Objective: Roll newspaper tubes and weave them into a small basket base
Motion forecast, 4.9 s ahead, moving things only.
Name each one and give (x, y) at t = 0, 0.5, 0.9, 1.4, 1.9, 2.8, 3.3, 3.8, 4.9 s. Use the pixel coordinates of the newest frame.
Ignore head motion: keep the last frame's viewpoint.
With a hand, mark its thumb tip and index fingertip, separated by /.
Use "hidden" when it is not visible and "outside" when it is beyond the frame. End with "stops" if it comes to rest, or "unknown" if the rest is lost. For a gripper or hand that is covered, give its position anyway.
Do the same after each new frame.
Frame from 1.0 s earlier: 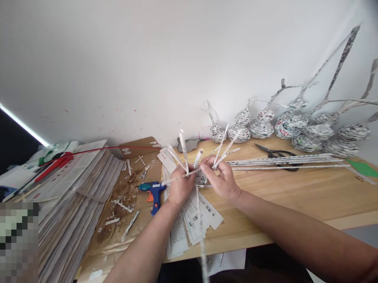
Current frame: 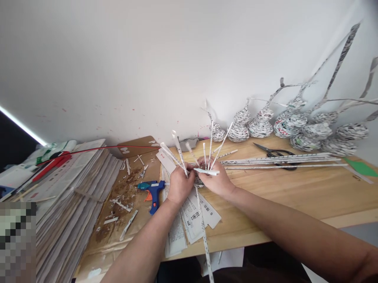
left hand: (192, 171)/(195, 169) (196, 182)/(203, 174) (198, 174)/(203, 172) (196, 174)/(197, 172) (190, 166)/(190, 167) (195, 169)/(195, 168) stops
right hand: (199, 170)/(197, 168) (197, 167)/(198, 169) (196, 169)/(195, 170) (191, 180)/(190, 166) (204, 160)/(199, 163) (199, 161)/(198, 166) (196, 164)/(200, 168) (198, 170)/(194, 167) (203, 161)/(202, 155)

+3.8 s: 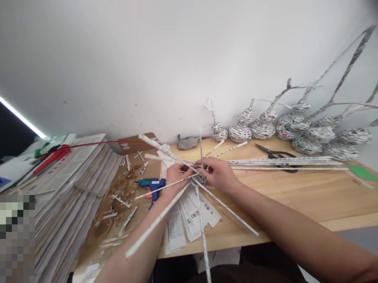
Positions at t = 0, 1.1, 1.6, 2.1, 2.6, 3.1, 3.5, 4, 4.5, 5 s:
right hand: (200, 169)/(196, 165) (205, 160)/(204, 154) (199, 161)/(201, 164) (201, 164)/(201, 164) (200, 163)/(202, 163) (200, 165)/(200, 164) (200, 167)/(199, 166) (200, 167)/(197, 164) (198, 168)/(196, 167) (198, 164)/(199, 165)

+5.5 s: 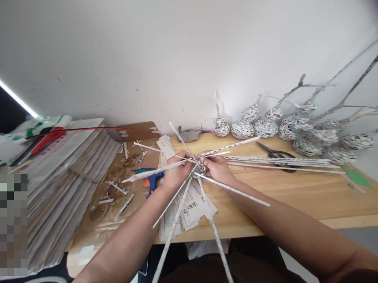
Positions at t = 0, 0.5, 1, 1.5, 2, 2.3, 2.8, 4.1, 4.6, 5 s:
right hand: (199, 156)/(200, 157) (199, 166)/(195, 165) (199, 163)/(201, 164) (210, 153)/(211, 154) (198, 163)/(199, 164) (201, 161)/(201, 162) (207, 152)/(206, 150) (206, 152)/(206, 152) (205, 151)/(207, 150) (206, 153)/(205, 148)

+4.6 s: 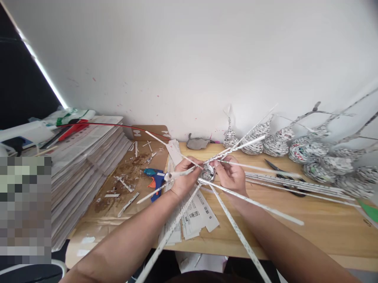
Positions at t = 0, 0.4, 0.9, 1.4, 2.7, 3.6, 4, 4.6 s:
left hand: (204, 165)/(202, 166) (202, 167)/(203, 167) (200, 166)/(203, 165) (195, 163)/(199, 160) (197, 165)/(202, 164) (203, 167)/(204, 162) stops
right hand: (215, 162)/(216, 160) (215, 163)/(215, 158) (212, 168)/(212, 158) (204, 170)/(205, 165) (206, 172)/(207, 166) (208, 166)/(210, 164) (209, 167)/(212, 165) (208, 169)/(210, 167)

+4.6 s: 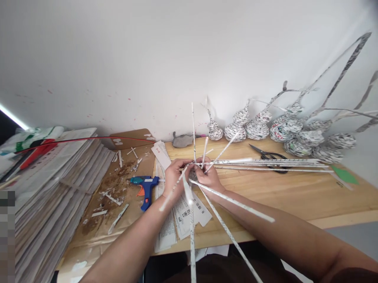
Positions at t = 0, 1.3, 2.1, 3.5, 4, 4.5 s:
left hand: (191, 165)/(193, 162) (192, 164)/(192, 161) (191, 163)/(191, 160) (189, 164)/(191, 164) (189, 162)/(188, 161) (189, 163)/(186, 157)

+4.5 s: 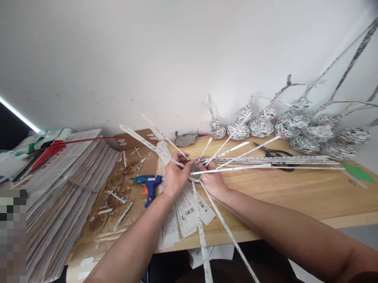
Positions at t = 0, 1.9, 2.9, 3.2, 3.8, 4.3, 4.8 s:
left hand: (192, 161)/(188, 156) (194, 165)/(193, 167) (191, 165)/(191, 165) stops

